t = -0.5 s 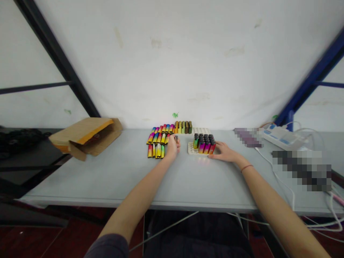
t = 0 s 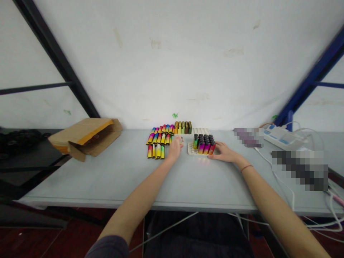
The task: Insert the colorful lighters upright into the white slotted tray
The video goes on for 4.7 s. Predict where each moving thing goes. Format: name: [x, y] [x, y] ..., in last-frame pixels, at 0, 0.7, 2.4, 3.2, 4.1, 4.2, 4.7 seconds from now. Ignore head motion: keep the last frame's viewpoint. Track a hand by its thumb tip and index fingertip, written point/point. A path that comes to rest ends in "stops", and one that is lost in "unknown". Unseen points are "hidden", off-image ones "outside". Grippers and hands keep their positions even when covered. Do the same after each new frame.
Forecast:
silver and yellow lighter: [181, 141] [193, 144] stops
green and yellow lighter: [162, 151] [162, 151] [162, 151] [168, 153] [178, 141] [178, 141] [174, 140]
left hand: [180, 135]/[181, 141] [195, 144]/[196, 142] [160, 143]/[156, 145] [172, 148]/[163, 145] [181, 132]/[181, 135] [182, 131]/[182, 136] [172, 134]/[175, 142]

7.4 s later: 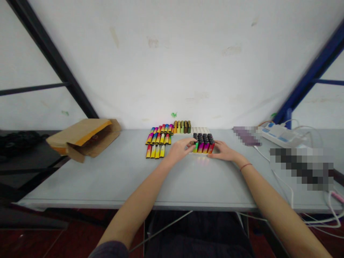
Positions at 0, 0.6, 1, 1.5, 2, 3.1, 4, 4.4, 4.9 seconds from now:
silver and yellow lighter: [162, 151] [162, 152] [162, 152] [175, 155] [179, 150] [178, 142] [176, 141] [181, 141] [188, 141]
left hand: [194, 147]/[196, 142] [183, 143]/[186, 140] [164, 147]/[162, 147] [173, 157]/[173, 157] [181, 149]/[179, 152] [175, 137]/[178, 143] [173, 137]/[177, 142] [180, 134]/[180, 138] [188, 137]/[187, 137]

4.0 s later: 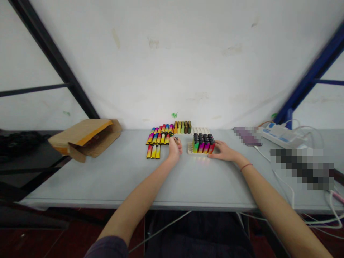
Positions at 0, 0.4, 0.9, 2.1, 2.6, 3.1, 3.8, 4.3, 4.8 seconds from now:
silver and yellow lighter: [176, 141] [182, 141] [188, 141] stops
silver and yellow lighter: [158, 152] [158, 152] [158, 152] hidden hidden [180, 143] [174, 140] [174, 139] [179, 141]
left hand: [174, 137]/[177, 142] [181, 134]/[180, 138] [188, 137]/[187, 137] unknown

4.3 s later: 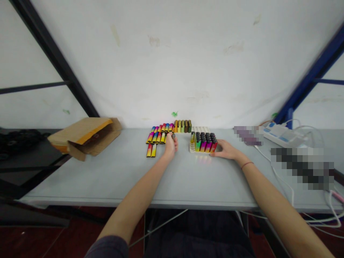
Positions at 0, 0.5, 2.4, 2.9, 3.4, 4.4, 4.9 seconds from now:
silver and yellow lighter: [174, 138] [179, 140] [192, 141] stops
silver and yellow lighter: [154, 150] [154, 150] [159, 152] [175, 144] [175, 141] [174, 139] [174, 139]
left hand: [171, 132]/[174, 140] [179, 132]/[180, 137] [163, 142]/[157, 142] [181, 139]/[178, 141] [173, 125]/[178, 137] [171, 131]/[175, 140] [172, 132]/[175, 139]

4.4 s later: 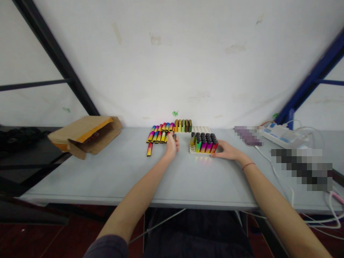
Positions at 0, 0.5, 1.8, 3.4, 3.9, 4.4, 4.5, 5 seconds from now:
silver and yellow lighter: [175, 138] [175, 138] [192, 141] stops
red and yellow lighter: [149, 149] [149, 149] [149, 149] hidden [168, 136] [165, 135] [165, 135] [167, 136]
left hand: [172, 130]/[175, 139] [172, 131]/[176, 139] [192, 142]/[195, 139] unknown

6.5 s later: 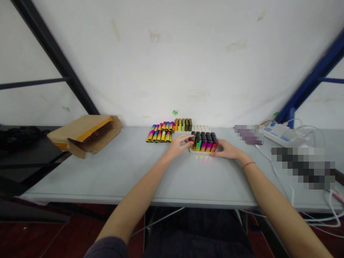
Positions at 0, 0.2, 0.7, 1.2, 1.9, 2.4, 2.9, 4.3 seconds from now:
purple and pink lighter: [151, 135] [151, 135] [151, 135] [151, 135] [150, 135] [150, 127] hidden [168, 134]
left hand: [193, 142]/[194, 137] [194, 142]/[194, 136] [194, 142]/[194, 135] [191, 140]/[195, 138] [152, 134]/[151, 135] [151, 128]/[152, 125] unknown

